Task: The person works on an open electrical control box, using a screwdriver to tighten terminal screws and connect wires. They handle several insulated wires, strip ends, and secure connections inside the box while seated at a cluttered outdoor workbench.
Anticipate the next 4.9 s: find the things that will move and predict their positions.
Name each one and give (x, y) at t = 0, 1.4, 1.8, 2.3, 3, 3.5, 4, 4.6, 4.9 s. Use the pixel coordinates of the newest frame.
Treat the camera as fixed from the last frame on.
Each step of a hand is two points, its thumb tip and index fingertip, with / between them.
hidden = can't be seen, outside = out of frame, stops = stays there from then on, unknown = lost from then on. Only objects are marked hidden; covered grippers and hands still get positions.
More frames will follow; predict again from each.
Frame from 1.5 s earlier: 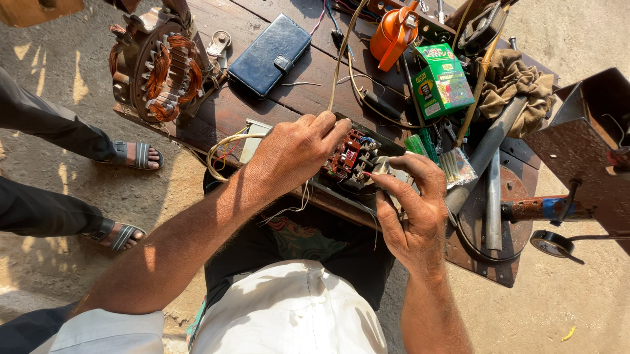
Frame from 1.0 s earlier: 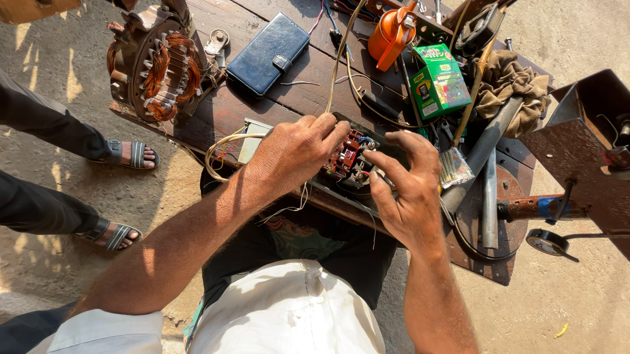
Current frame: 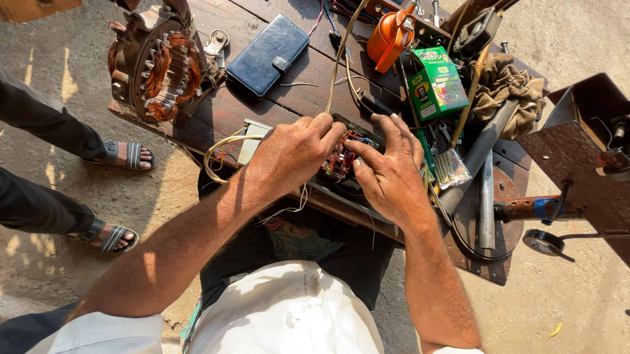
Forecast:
right hand: (359, 165)/(349, 145) (390, 162)/(376, 140) (376, 183)/(366, 160) (396, 164)/(370, 152) (365, 160)/(348, 157) (365, 150)/(348, 147) (370, 160)/(353, 156) (368, 156)/(350, 152) (363, 151)/(350, 148)

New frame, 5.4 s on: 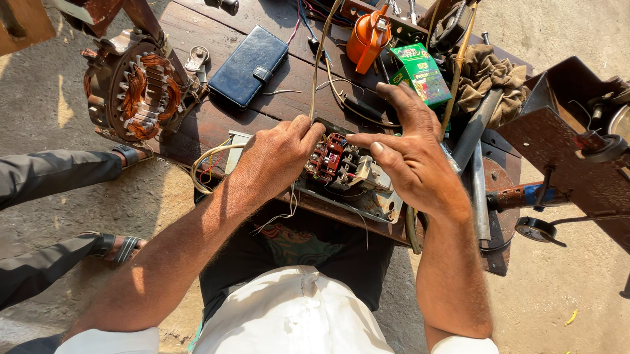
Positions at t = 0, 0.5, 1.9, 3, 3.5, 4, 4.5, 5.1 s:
cream twisted cable: (314, 88) (314, 89) (314, 89) (315, 180) (327, 74) (278, 20) (255, 84) (285, 91)
left hand: (303, 147)/(316, 127) (304, 147)/(316, 127) (296, 132)/(306, 112) (240, 230)/(249, 162) (359, 103)/(316, 1) (297, 236)/(300, 203) (272, 231)/(271, 209) (293, 222)/(271, 186)
right hand: (377, 148)/(354, 139) (355, 158)/(338, 155) (407, 268)/(513, 268) (293, 278)/(294, 233) (302, 201)/(289, 197) (289, 56)/(280, 42) (268, 110)/(254, 64) (430, 182)/(436, 162)

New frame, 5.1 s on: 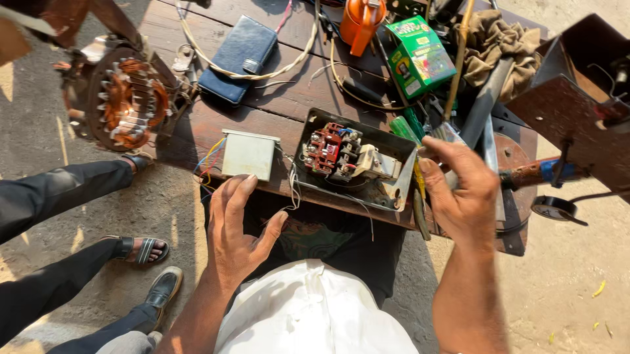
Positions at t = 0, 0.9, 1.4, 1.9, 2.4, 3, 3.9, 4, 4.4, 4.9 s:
open metal control box: (354, 160) (346, 159) (343, 162) (335, 166) (336, 164) (333, 166) (342, 168) stops
yellow screwdriver: (418, 177) (415, 158) (409, 153) (339, 146) (320, 155) hidden hidden hidden hidden (328, 149)
left hand: (283, 214)/(253, 180) (331, 197)/(332, 184) (321, 203)/(321, 187) (302, 210)/(297, 198) (303, 198)/(297, 180) (306, 198)/(301, 193) (313, 191)/(304, 183) stops
right hand: (420, 158)/(425, 136) (414, 165)/(420, 146) (408, 154)/(432, 133) (337, 150)/(339, 125) (349, 132)/(337, 151) (343, 136)/(348, 163) (343, 126)/(343, 150) (343, 123)/(340, 144) (335, 131)/(321, 125) (341, 129)/(329, 138)

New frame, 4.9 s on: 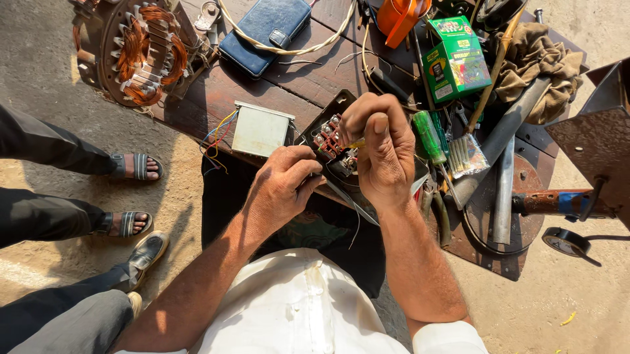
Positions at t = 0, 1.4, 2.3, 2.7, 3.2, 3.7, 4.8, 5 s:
open metal control box: (350, 159) (351, 168) (360, 188) (359, 190) (363, 186) (365, 168) stops
yellow screwdriver: (358, 144) hidden (353, 142) (362, 144) (372, 147) (382, 149) (360, 122) (359, 121)
left hand: (323, 182)/(318, 168) (322, 182)/(321, 164) (351, 162)/(347, 139) (340, 155)/(349, 137) (357, 163)/(347, 137) (320, 158)/(336, 144) (329, 169)/(338, 142) (330, 169)/(337, 142)
right hand: (379, 123)/(359, 131) (360, 122)/(352, 93) (334, 156)/(348, 136) (358, 166)/(344, 145) (340, 162)/(350, 137) (393, 152)/(396, 141) (369, 93)/(364, 95) (368, 95)/(365, 99)

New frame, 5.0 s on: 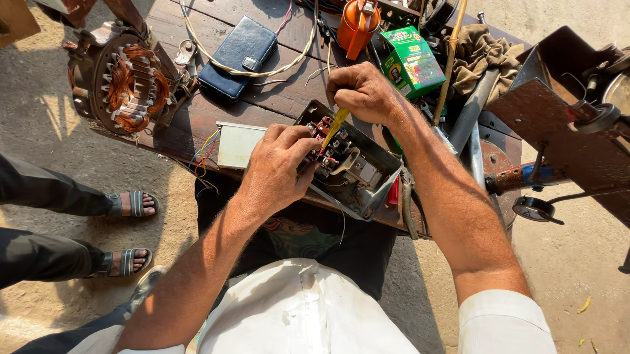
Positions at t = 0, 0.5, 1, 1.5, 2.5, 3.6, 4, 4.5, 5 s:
yellow screwdriver: (337, 122) (336, 126) (346, 114) (366, 111) (347, 113) (339, 114) (349, 110) (342, 105) (340, 110)
short red wire: (321, 151) (325, 147) (332, 142) (338, 137) (332, 138) (333, 134) (334, 134) (332, 128) (335, 133)
left hand: (316, 166)/(318, 140) (314, 164)/(321, 144) (331, 164)/(319, 140) (338, 150)/(330, 145) stops
right hand: (341, 97)/(339, 102) (331, 104)/(330, 105) (355, 89)/(348, 94) (380, 103)/(387, 96) (355, 88)/(334, 85) (374, 84)/(354, 112) (382, 86)/(365, 110) (365, 81)/(363, 109) (353, 82)/(343, 102)

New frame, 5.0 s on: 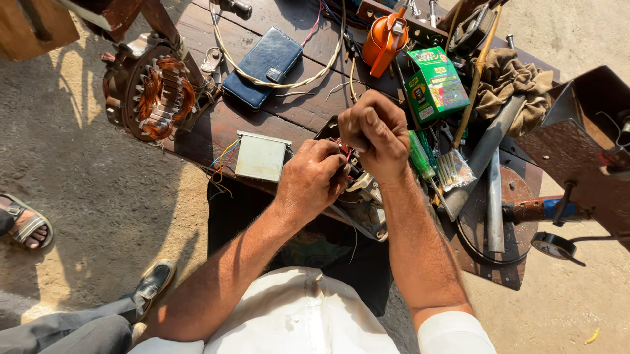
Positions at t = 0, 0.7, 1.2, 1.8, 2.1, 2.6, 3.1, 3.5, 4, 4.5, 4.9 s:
yellow screwdriver: (355, 135) (352, 140) (349, 143) (353, 138) (350, 138) (369, 147) (426, 211) (470, 226) (422, 170) (408, 173) (408, 173)
short red wire: (348, 155) (342, 161) (341, 159) (342, 158) (346, 167) (271, 137) (312, 102) stops
thin white wire: hidden hidden hidden hidden hidden (299, 218) (299, 218) (299, 218) (294, 218) (304, 200) (298, 217)
left hand: (346, 170)/(341, 162) (343, 171)/(337, 164) (343, 170)/(335, 162) (342, 171)/(336, 162) (341, 177)/(337, 169) (269, 149)/(260, 146) (311, 115)/(302, 108) (320, 229)/(281, 184) (268, 234)/(261, 222) (311, 209)/(305, 202) (297, 210)/(304, 207)
right hand: (370, 110)/(359, 128) (347, 106)/(362, 107) (358, 139)/(375, 126) (346, 149)/(348, 129) (347, 140)/(347, 127) (366, 156)/(364, 142) (427, 212)/(441, 203) (470, 226)/(485, 228) (423, 169)/(435, 172) (421, 190)/(425, 189) (302, 263)/(308, 237)

